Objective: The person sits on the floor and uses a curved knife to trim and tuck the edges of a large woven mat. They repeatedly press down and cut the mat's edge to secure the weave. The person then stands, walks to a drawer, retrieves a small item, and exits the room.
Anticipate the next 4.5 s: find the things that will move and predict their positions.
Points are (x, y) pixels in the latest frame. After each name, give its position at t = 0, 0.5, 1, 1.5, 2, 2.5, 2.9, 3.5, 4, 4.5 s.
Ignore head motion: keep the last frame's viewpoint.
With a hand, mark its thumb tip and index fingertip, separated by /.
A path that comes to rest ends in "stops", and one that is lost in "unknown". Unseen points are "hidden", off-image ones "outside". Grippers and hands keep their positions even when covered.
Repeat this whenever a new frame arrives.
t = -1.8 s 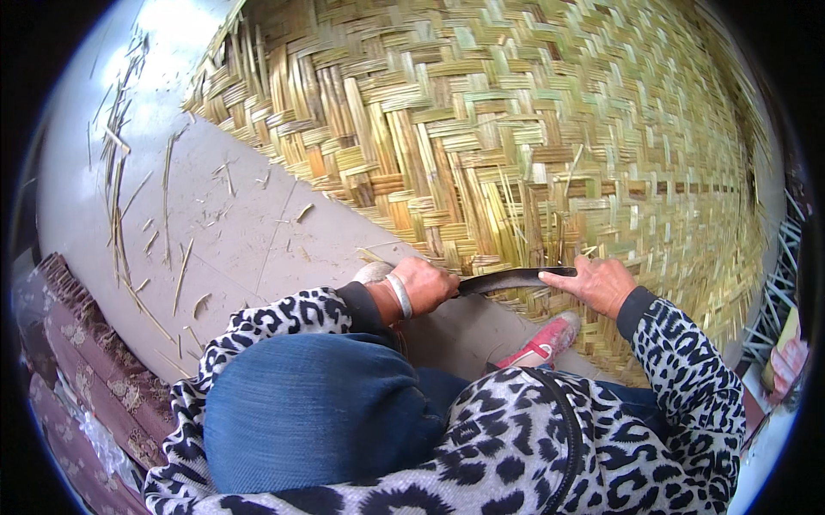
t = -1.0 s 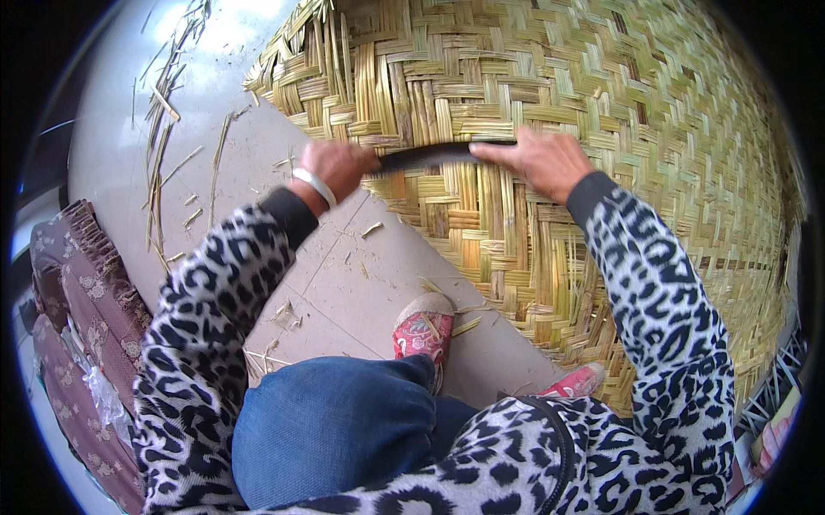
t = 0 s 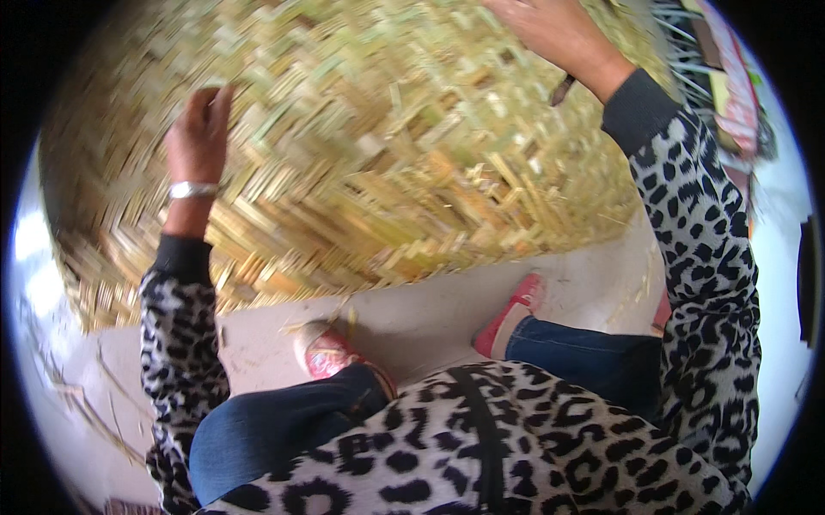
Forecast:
curved dark metal knife: (559, 93) (671, 230) (611, 179) (579, 174) (570, 175) (583, 173) (580, 176) (582, 155) (515, 221) (473, 260)
left hand: (227, 94)/(218, 96) (304, 110)/(297, 112) (557, 246)/(578, 233) (522, 228)/(531, 206) (523, 225)/(534, 208) (530, 228)/(546, 209) (531, 225)/(546, 209) (424, 188)/(418, 167) (322, 181)/(313, 190) (369, 200)/(358, 205)
right hand: outside (657, 247)/(666, 240) (596, 211)/(608, 198) (571, 212)/(584, 192) (566, 220)/(575, 192) (574, 220)/(588, 191) (572, 220)/(587, 191) (587, 186)/(580, 166) (570, 251)/(543, 218) (538, 273)/(500, 250)

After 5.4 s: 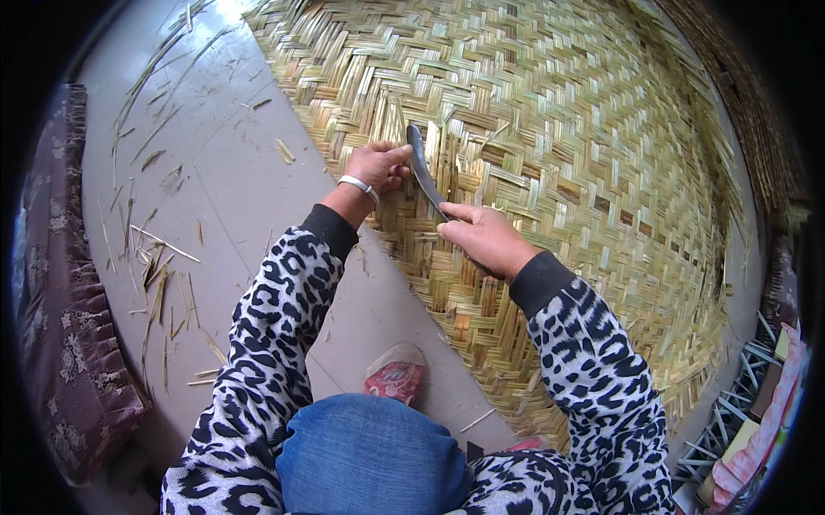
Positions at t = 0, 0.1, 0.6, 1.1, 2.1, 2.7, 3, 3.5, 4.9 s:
curved dark metal knife: (431, 191) (434, 189) (437, 184) (433, 183) (460, 293) (449, 222) (450, 203) (446, 192) (466, 311)
left hand: (409, 147)/(404, 150) (411, 144)/(407, 148) (417, 133)/(408, 149) (421, 141)/(412, 153) (448, 139)/(436, 144) (422, 149)/(415, 159) (420, 145)/(411, 154) (420, 135)/(408, 152) (434, 166)/(429, 157)
right hand: (444, 228)/(446, 212) (449, 227)/(451, 212) (444, 222)/(449, 204) (440, 230)/(445, 213) (483, 358)/(481, 316) (467, 276)/(463, 247) (472, 241)/(464, 225) (460, 230)/(458, 210) (497, 373)/(490, 333)

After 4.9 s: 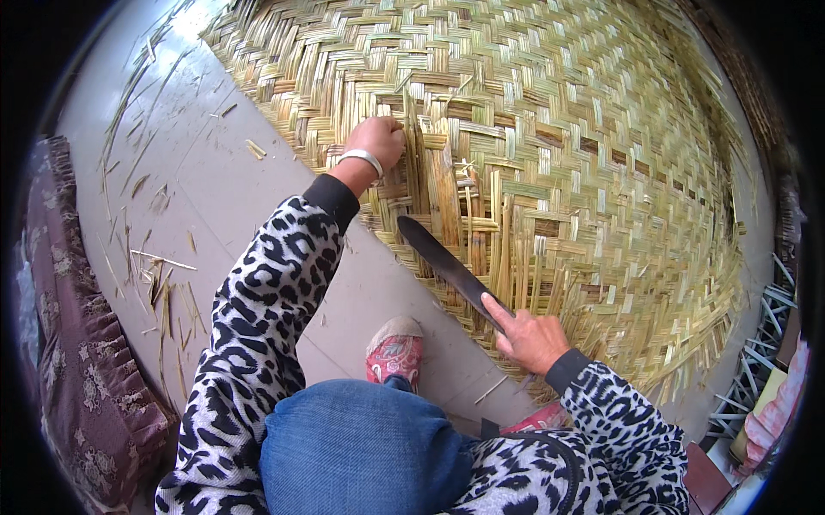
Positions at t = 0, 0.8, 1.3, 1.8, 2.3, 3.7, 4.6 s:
curved dark metal knife: (458, 274) (458, 271) (459, 270) (458, 271) (417, 228) (423, 177) (490, 263)
left hand: (402, 132)/(397, 125) (406, 165)/(409, 162) (403, 168)/(402, 169) (407, 159)/(409, 155) (399, 145)/(396, 148) (407, 146)/(384, 148) (429, 156)/(415, 163)
right hand: (500, 336)/(486, 293) (503, 331)/(489, 290) (504, 331)/(489, 290) (505, 333)/(491, 290) (457, 298)/(449, 252) (440, 228)/(445, 212) (521, 331)/(523, 279)

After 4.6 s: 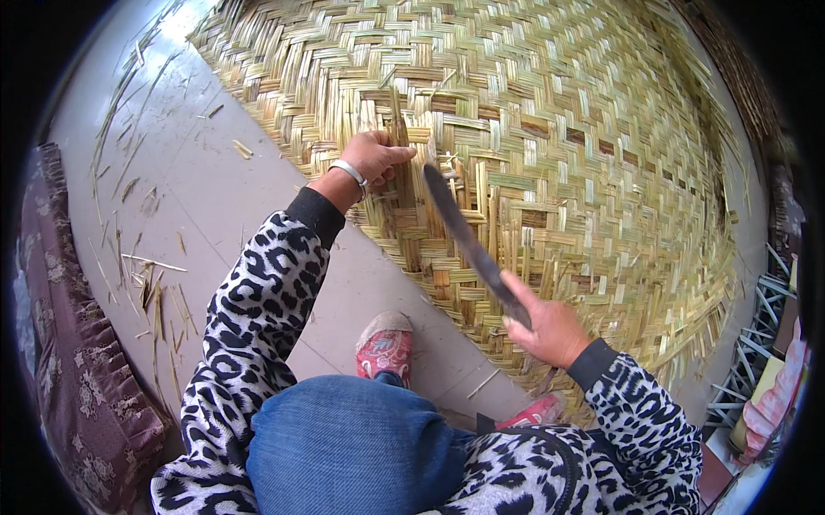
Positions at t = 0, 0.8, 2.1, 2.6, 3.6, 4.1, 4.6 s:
curved dark metal knife: (477, 255) (484, 186) (427, 183) (414, 175) (416, 172) (417, 171) (435, 201)
left hand: (414, 150)/(400, 157) (418, 161)/(414, 158) (389, 136)/(388, 149) (397, 143)/(383, 156) (395, 146)/(388, 158) (395, 145)/(376, 152) (400, 151)/(373, 157)
right hand: (511, 323)/(511, 270) (490, 241)/(505, 209) (456, 223)/(452, 206) (422, 221)/(427, 199) (427, 221)/(427, 193) (431, 217)/(427, 187) (460, 260)/(455, 230)

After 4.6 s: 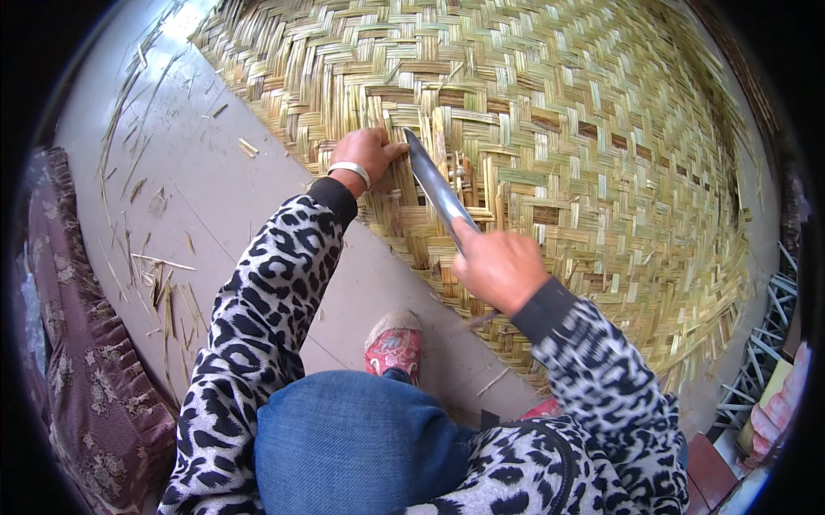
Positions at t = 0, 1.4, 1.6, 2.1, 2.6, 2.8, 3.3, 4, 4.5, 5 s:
curved dark metal knife: (443, 198) (446, 199) (442, 209) (440, 205) (439, 197) (441, 196) (444, 211) (441, 187) (454, 210) (493, 214)
left hand: (408, 146)/(380, 153) (413, 151)/(413, 162) (409, 147)/(413, 162) (409, 147)/(417, 168) (417, 160)/(418, 173) (418, 149)/(413, 162) (410, 155)/(414, 169) (416, 148)/(407, 161) (425, 171)/(406, 175) (443, 149)/(436, 155)
right hand: (469, 259)/(464, 228) (470, 245)/(467, 220) (464, 259)/(466, 233) (458, 255)/(461, 229) (448, 252)/(454, 225) (452, 249)/(458, 233) (461, 266)/(465, 236) (452, 237)/(456, 208) (476, 268)/(475, 238) (523, 293)/(513, 259)

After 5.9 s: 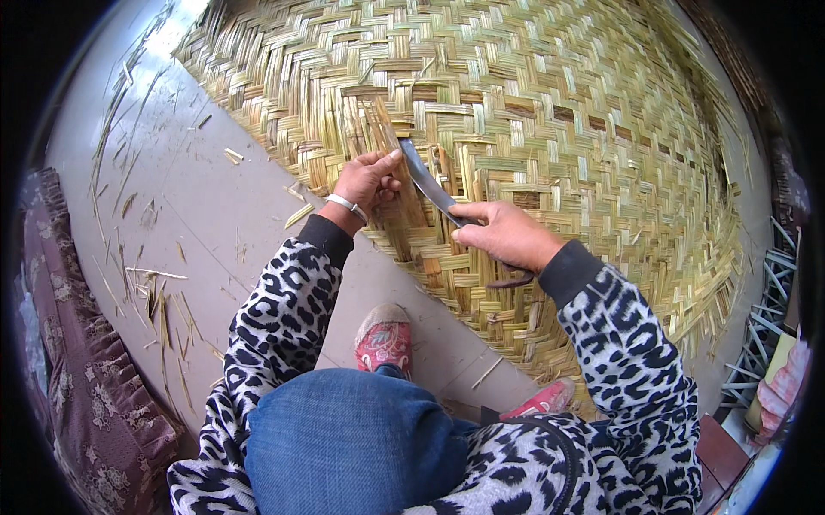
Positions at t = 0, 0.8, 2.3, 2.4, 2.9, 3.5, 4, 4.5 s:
curved dark metal knife: (436, 193) (427, 188) (433, 186) (433, 186) (501, 236) (533, 212) stops
left hand: (397, 151)/(395, 161) (406, 167)/(399, 176) (415, 165)/(404, 179) (417, 175)/(397, 182) (407, 166)/(388, 172) (445, 168)/(443, 170) (472, 185)/(469, 184) (436, 168)/(432, 178)
right hand: (456, 236)/(454, 210) (434, 233)/(435, 204) (444, 230)/(442, 196) (444, 230)/(441, 197) (538, 302)/(529, 259) (556, 283)/(549, 241) (551, 266)/(552, 233) (549, 264)/(552, 229)

